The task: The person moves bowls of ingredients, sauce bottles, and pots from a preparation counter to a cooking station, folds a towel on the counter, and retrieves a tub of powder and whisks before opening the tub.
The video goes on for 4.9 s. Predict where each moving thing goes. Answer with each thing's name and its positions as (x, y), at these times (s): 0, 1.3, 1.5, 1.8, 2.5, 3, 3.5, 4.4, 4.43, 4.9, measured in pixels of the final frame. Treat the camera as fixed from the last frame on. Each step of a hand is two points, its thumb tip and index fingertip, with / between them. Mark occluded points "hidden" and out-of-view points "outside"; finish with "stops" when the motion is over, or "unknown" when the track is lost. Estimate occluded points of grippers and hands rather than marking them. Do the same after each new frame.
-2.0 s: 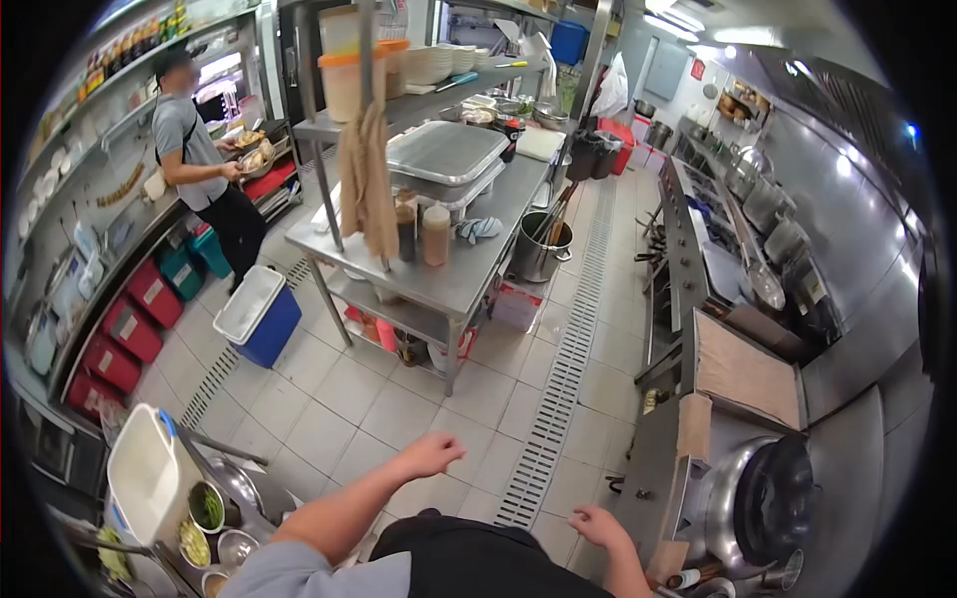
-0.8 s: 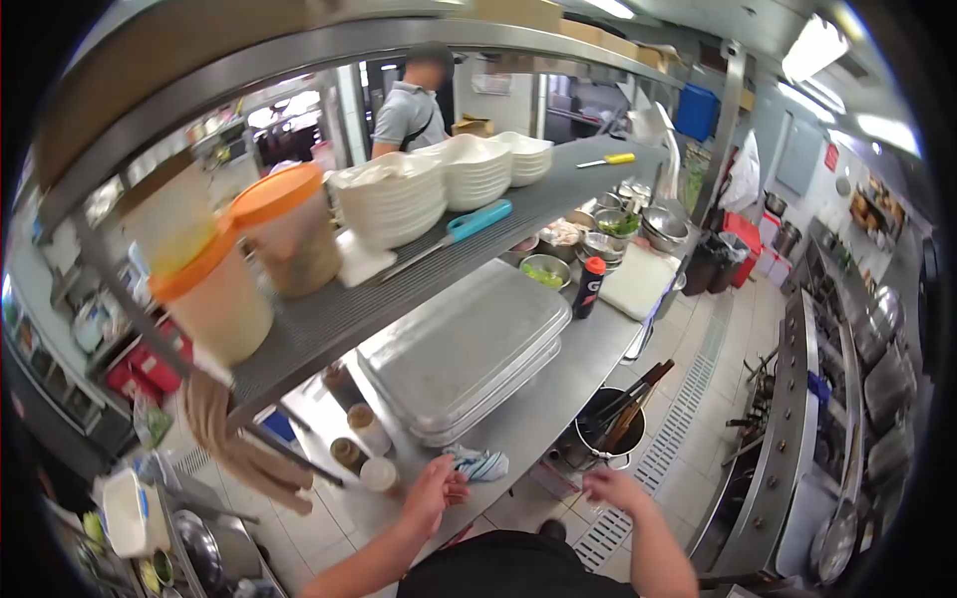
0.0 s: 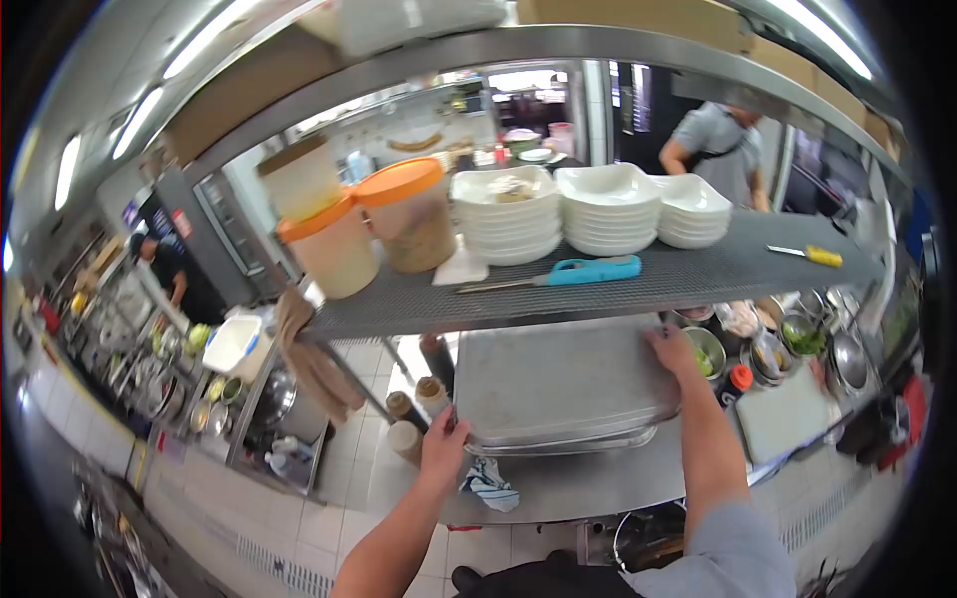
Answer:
rectangular metal tray: (565, 377) hidden hidden (810, 543) (725, 522) (700, 492) (686, 492) hidden hidden hidden
left hand: (463, 420)/(453, 406) (676, 558)/(691, 541) (710, 508)/(723, 485) (708, 494)/(731, 465) (707, 493)/(729, 465) unknown

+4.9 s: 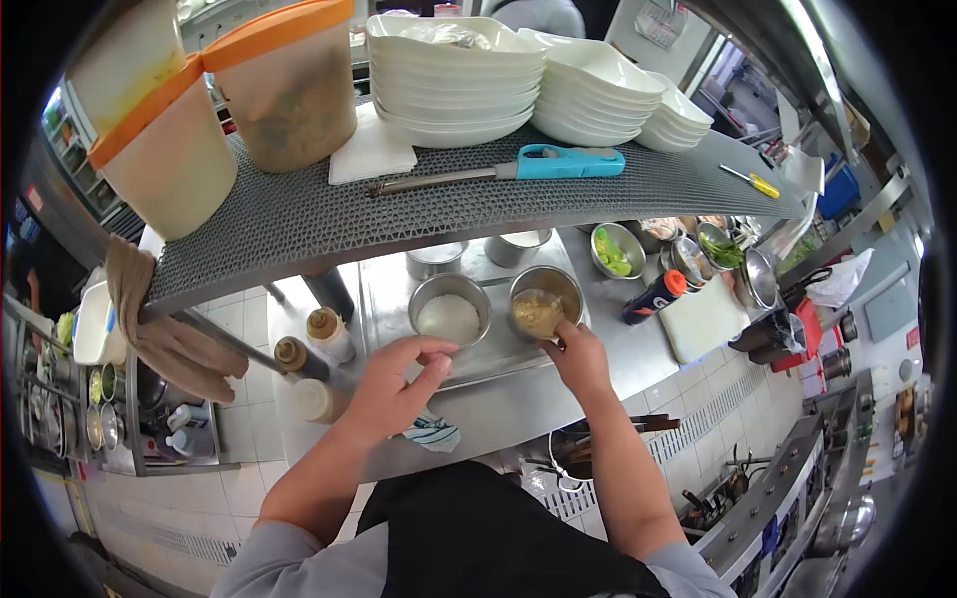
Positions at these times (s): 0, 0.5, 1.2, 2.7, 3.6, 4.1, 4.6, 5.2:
steel cup of minced garlic: (544, 303) (583, 364) (572, 410) (602, 403) (624, 355) (528, 291) (597, 550) outside
steel cup of off-white granules: (519, 245) (519, 245) (519, 245) (519, 245) (519, 245) (525, 241) (646, 496) outside
steel cup of white powder: (435, 259) (435, 259) (435, 259) (435, 259) (435, 259) (440, 254) (648, 359) outside
steel cup of white crystals: (449, 312) (449, 312) (449, 312) (449, 312) (449, 312) (453, 312) (593, 419) outside
metal spoon: (512, 289) (512, 289) hidden (515, 317) (478, 321) (478, 321) (532, 491) outside
left hand: (447, 368)/(452, 351) (516, 396)/(523, 385) (545, 340)/(539, 333) (458, 404)/(450, 392) (428, 295)/(418, 250) (434, 290)/(430, 276) (611, 387)/(615, 381) outside
right hand: (546, 345)/(556, 321) (578, 409)/(591, 402) (563, 444)/(577, 436) (514, 324)/(511, 315) (643, 338)/(646, 314) (535, 270)/(536, 260) (626, 538)/(627, 530) outside

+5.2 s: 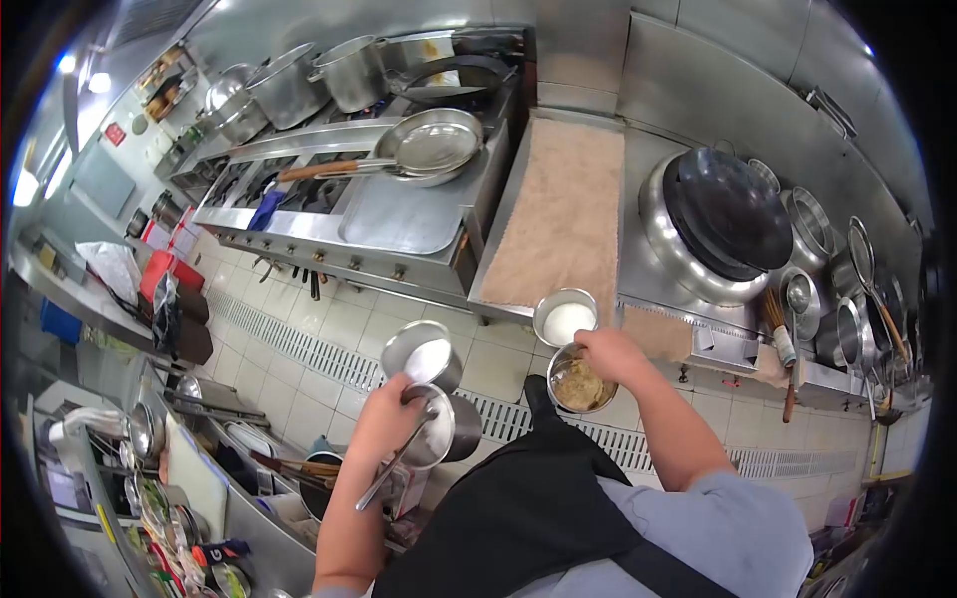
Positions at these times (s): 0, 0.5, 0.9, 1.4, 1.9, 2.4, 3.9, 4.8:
steel cup of minced garlic: (580, 380) (574, 271) (563, 271) stops
steel cup of off-white granules: (565, 318) (577, 222) (576, 226) (568, 222) (554, 214) stops
steel cup of white powder: (422, 357) (518, 226) (513, 233) stops
steel cup of white crystals: (440, 428) (521, 258) (511, 260) stops
metal spoon: (395, 460) (490, 282) (494, 281) (505, 283) stops
white-capped sauce bottle: hidden hidden hidden hidden hidden hidden outside (592, 196)
dark sauce bottle with tan cap: hidden hidden hidden hidden hidden hidden outside (447, 280)
left hand: (421, 400)/(412, 389) (512, 242)/(510, 236) (499, 245)/(506, 240) (492, 249)/(513, 236) (474, 245)/(468, 221) (448, 438)/(437, 429) outside (475, 288)/(435, 258)
right hand: (585, 352)/(583, 347) (585, 252)/(585, 251) (583, 257)/(581, 255) (585, 259)/(562, 233) (584, 254)/(571, 224) (476, 257)/(447, 246) outside (577, 252)/(561, 197)

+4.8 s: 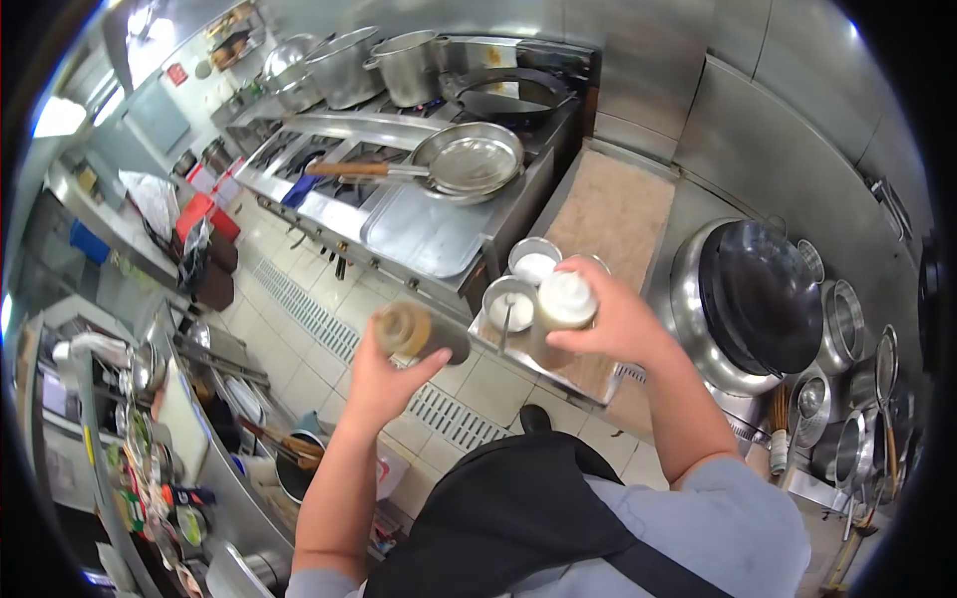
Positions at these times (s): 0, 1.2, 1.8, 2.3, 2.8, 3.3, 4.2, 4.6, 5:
white-capped sauce bottle: (562, 314) (591, 231) hidden hidden hidden hidden (594, 231) stops
dark sauce bottle with tan cap: (422, 335) (560, 225) hidden hidden hidden hidden (560, 224) stops
clear squeeze bottle with amber cap: outside outside outside outside outside (363, 506) (623, 172) (597, 202) (595, 196)
tall dark sauce bottle with brown cap: outside outside outside outside outside outside (568, 122) (574, 183) (570, 187)
left hand: (442, 354)/(413, 312) (552, 237)/(544, 207) (347, 536)/(340, 528) outside outside outside (577, 122)/(548, 100) (583, 197)/(571, 170) (573, 203)/(558, 166)
right hand: (556, 344)/(558, 276) (578, 241)/(598, 215) (485, 204)/(494, 172) outside outside (361, 520)/(340, 494) (620, 172)/(627, 153) (591, 206)/(599, 196) (592, 206)/(589, 193)

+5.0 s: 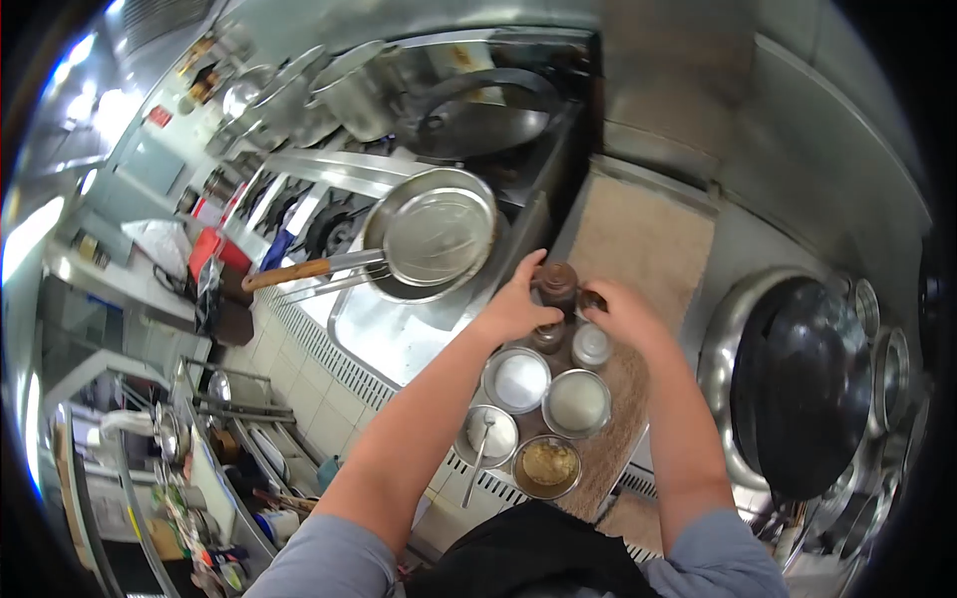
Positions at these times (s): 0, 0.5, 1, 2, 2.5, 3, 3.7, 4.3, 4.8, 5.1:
rectangular metal tray: outside outside outside outside (183, 566) (193, 435) (273, 457) (304, 482) hidden hidden
left hand: (559, 318)/(539, 250) (372, 493)/(366, 471) outside outside outside (274, 539)/(273, 536) (266, 543)/(245, 541) unknown
right hand: (587, 316)/(586, 291) (581, 274)/(581, 232) (254, 544)/(246, 535) outside/(233, 590) (147, 489)/(141, 469) (199, 403)/(197, 403) (280, 427)/(281, 426) (303, 475)/(305, 475) (313, 506)/(317, 509) (302, 486)/(300, 489)

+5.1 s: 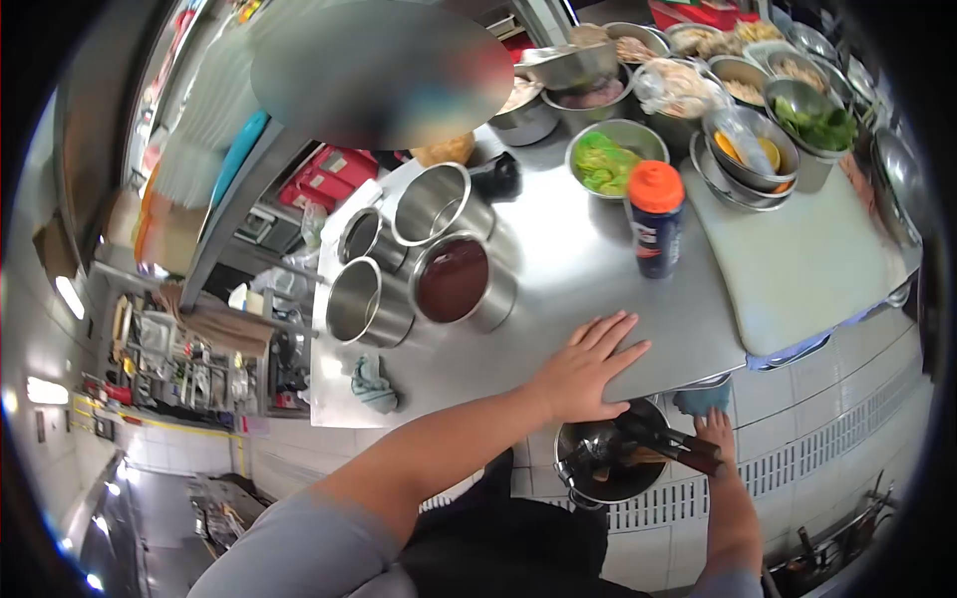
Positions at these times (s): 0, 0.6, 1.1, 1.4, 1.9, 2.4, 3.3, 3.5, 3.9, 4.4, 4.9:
small steel pot: (443, 206) (443, 206) (443, 206) (440, 231) (349, 226) outside hidden hidden hidden hidden hidden
large steel pot: (368, 303) (368, 303) (370, 300) (365, 335) (359, 367) (443, 567) hidden hidden hidden outside outside
blue and white striped towel: (372, 383) (357, 367) (313, 346) (313, 346) (313, 346) hidden hidden hidden hidden hidden hidden
left hand: (623, 403)/(647, 340) (368, 406)/(368, 400) (323, 344)/(320, 327) (323, 373)/(320, 351) (314, 397)/(306, 378) (352, 578)/(360, 574) unknown
right hand: (700, 433)/(703, 416) outside (356, 280)/(357, 266) (412, 240)/(421, 237) (329, 304)/(333, 290) outside unknown

